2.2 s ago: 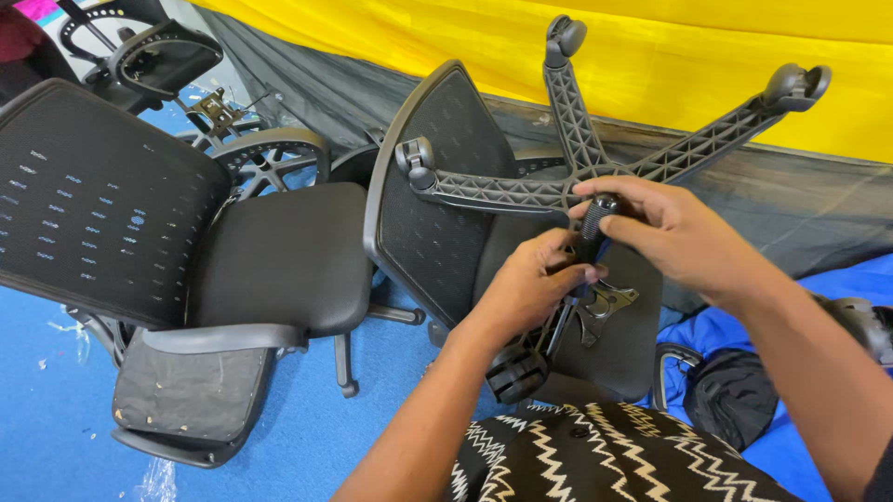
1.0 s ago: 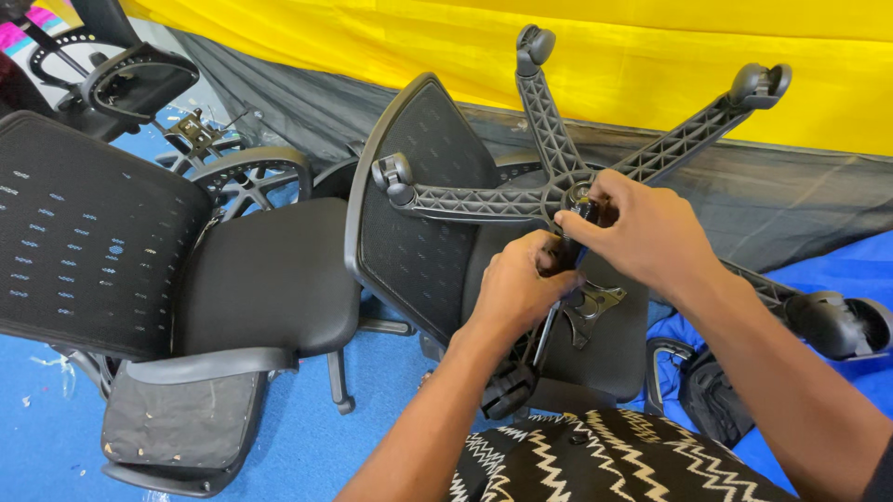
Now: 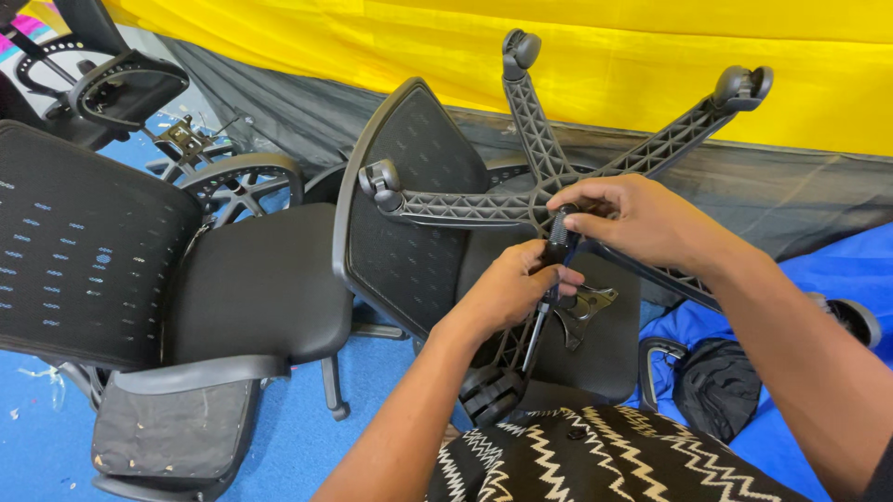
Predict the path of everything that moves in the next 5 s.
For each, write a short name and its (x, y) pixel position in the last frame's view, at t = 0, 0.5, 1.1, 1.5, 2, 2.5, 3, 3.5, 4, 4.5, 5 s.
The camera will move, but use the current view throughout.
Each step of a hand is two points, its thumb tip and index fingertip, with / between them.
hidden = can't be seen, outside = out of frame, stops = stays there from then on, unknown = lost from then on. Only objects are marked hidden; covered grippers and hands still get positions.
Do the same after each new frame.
left hand: (561, 270)/(571, 260) (561, 261)/(561, 251) (556, 261)/(533, 240) (554, 251)/(568, 248) (570, 253)/(563, 239) (567, 280)/(547, 259) (549, 261)/(556, 253) (565, 272)/(560, 254) (563, 276)/(547, 249) (557, 273)/(558, 273) (566, 280)/(574, 258)
right hand: (569, 223)/(555, 208) (544, 222)/(540, 212) (554, 222)/(548, 200) (543, 212)/(530, 208) (537, 219)/(543, 226) (544, 220)/(581, 230) (563, 232)/(555, 220) (553, 220)/(565, 224) (556, 232)/(553, 231) (568, 225)/(547, 209) (566, 226)/(552, 208)

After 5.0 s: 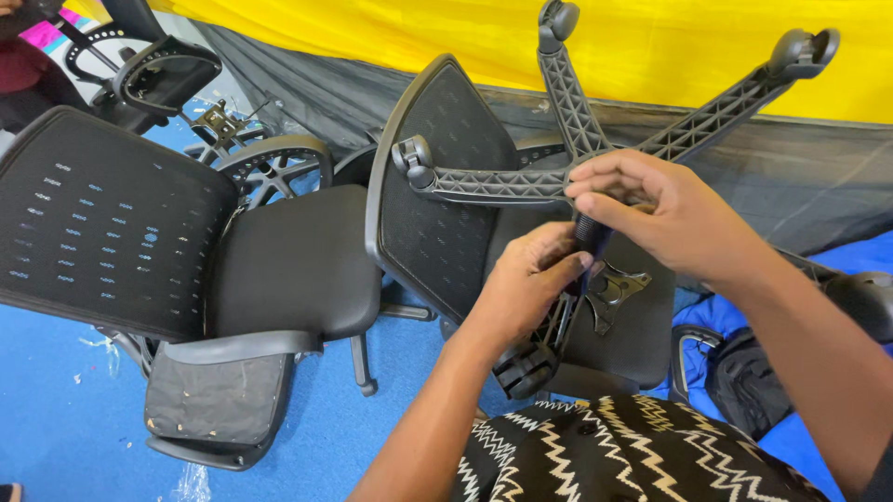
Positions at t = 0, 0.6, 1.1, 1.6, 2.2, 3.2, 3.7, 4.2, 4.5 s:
left hand: (590, 258)/(598, 235) (597, 258)/(594, 235) (595, 266)/(584, 257) (567, 240)/(594, 246) (579, 258)/(590, 247) (583, 263)/(581, 237) (573, 257)/(585, 247) (595, 259)/(578, 215) (556, 250)/(554, 227)
right hand: (589, 201)/(574, 183) (562, 215)/(576, 211) (570, 217)/(592, 196) (575, 203)/(555, 192) (587, 224)/(554, 204) (578, 229)/(580, 204) (589, 212)/(558, 190) (573, 216)/(617, 211) (581, 219)/(551, 203)

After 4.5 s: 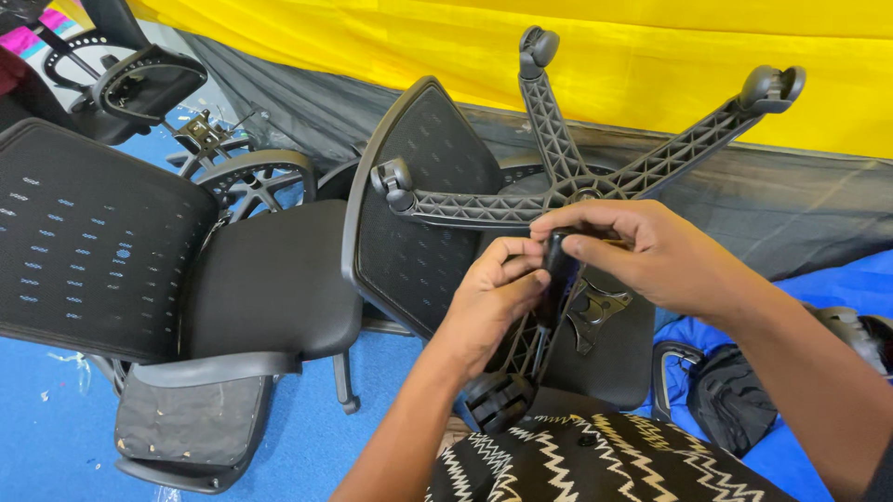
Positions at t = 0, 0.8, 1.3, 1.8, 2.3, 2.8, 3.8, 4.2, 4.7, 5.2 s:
black-handled screwdriver: (553, 296) (554, 295) (551, 296) (540, 289) (541, 288) (542, 285) (543, 278) (555, 276) (559, 289) (562, 288)
left hand: (543, 276)/(541, 253) (577, 312)/(556, 274) (556, 298)/(554, 272) (546, 283)/(551, 264) (557, 284)/(544, 265) (558, 272)/(528, 243) (562, 275)/(540, 252) (572, 279)/(550, 259) (573, 279)/(572, 269) (563, 266)/(578, 268)
right hand: (567, 249)/(538, 231) (546, 264)/(551, 249) (567, 269)/(557, 241) (560, 260)/(530, 229) (551, 256)/(537, 219) (559, 251)/(537, 226) (542, 241)/(547, 229) (566, 234)/(567, 226) (585, 237)/(558, 225) (584, 234)/(561, 212)

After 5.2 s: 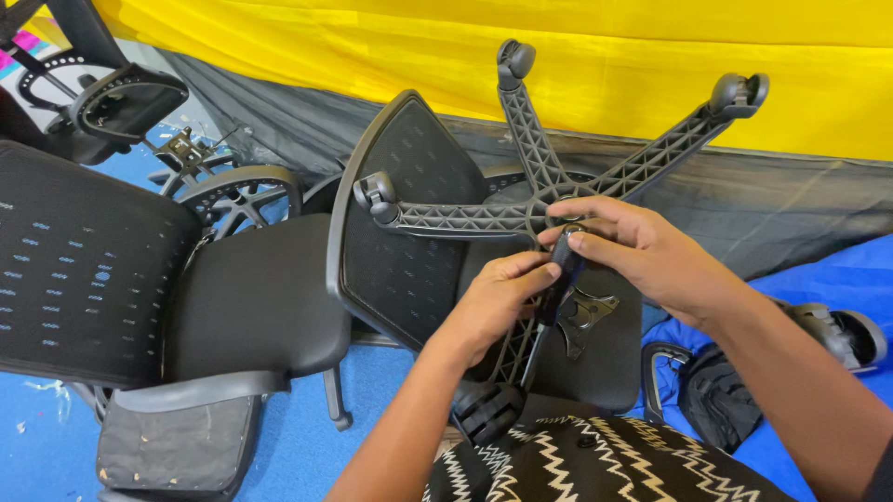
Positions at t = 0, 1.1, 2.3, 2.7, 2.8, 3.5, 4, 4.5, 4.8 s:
black-handled screwdriver: (554, 293) (543, 296) (541, 286) (536, 289) (534, 292) (545, 297) (545, 295) (550, 282) (550, 278)
left hand: (554, 270)/(569, 271) (555, 278)/(540, 267) (571, 295)/(553, 269) (527, 274)/(546, 271) (548, 276)/(558, 273) (543, 285)/(555, 265) (545, 289)/(560, 273) (570, 270)/(557, 268) (572, 272)/(548, 269)
right hand: (574, 239)/(550, 217) (543, 243)/(540, 230) (543, 242)/(565, 231) (552, 241)/(529, 220) (545, 251)/(538, 226) (550, 251)/(522, 237) (542, 261)/(522, 238) (552, 243)/(549, 222) (557, 237)/(541, 215)

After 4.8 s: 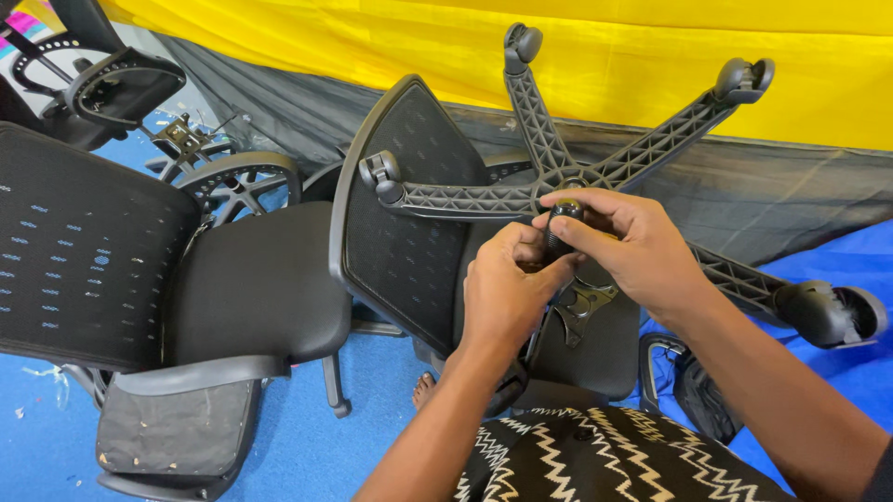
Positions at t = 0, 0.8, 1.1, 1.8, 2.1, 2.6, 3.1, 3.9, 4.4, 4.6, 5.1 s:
black-handled screwdriver: (553, 269) (545, 279) (534, 285) (539, 281) (546, 281) (540, 277) (544, 280) (548, 285) (537, 285) (544, 286) (534, 285)
left hand: (575, 263)/(550, 260) (561, 243)/(567, 243) (564, 252)/(545, 245) (555, 254)/(540, 255) (553, 249)/(568, 243) (550, 258)/(534, 247) (560, 250)/(539, 266) (562, 245)/(567, 245) (553, 268)/(538, 268) (568, 256)/(573, 257) (562, 260)/(552, 265)
right hand: (560, 228)/(544, 206) (562, 201)/(545, 202) (539, 217)/(540, 222) (548, 216)/(555, 214) (556, 196)/(526, 204) (539, 204)/(540, 203) (539, 218)/(552, 217) (542, 210)/(544, 200) (538, 219)/(545, 224) (537, 198)/(521, 216) (531, 219)/(527, 218)

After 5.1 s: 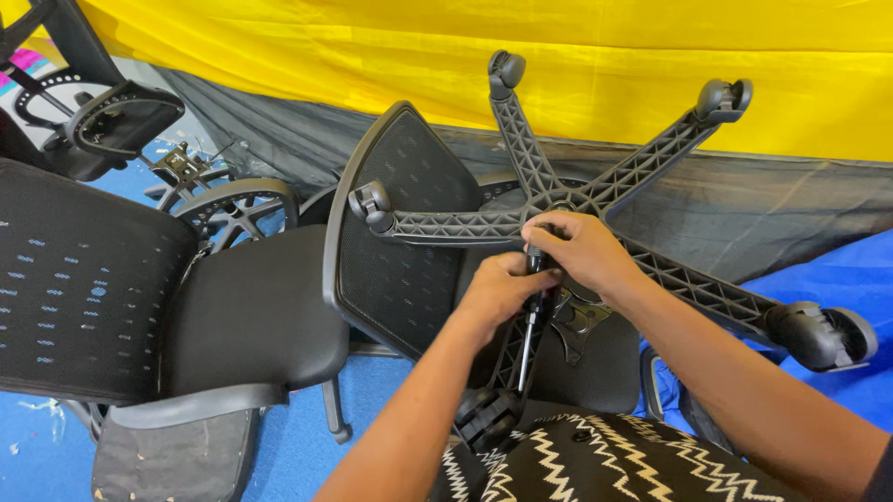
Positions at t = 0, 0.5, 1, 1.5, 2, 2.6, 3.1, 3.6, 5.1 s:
left hand: (561, 275)/(553, 280) (545, 269)/(539, 270) (541, 263)/(549, 268) (556, 263)/(542, 263) (557, 262)/(531, 268) (544, 254)/(546, 253) (553, 259)/(550, 256) (545, 257)/(552, 260) (557, 270)/(534, 271)
right hand: (530, 235)/(526, 234) (544, 230)/(532, 232) (547, 230)/(526, 232) (549, 228)/(534, 231) (535, 236)/(523, 233) (556, 221)/(543, 222) (554, 223)/(538, 231) (552, 228)/(540, 222) (540, 239)/(540, 231)

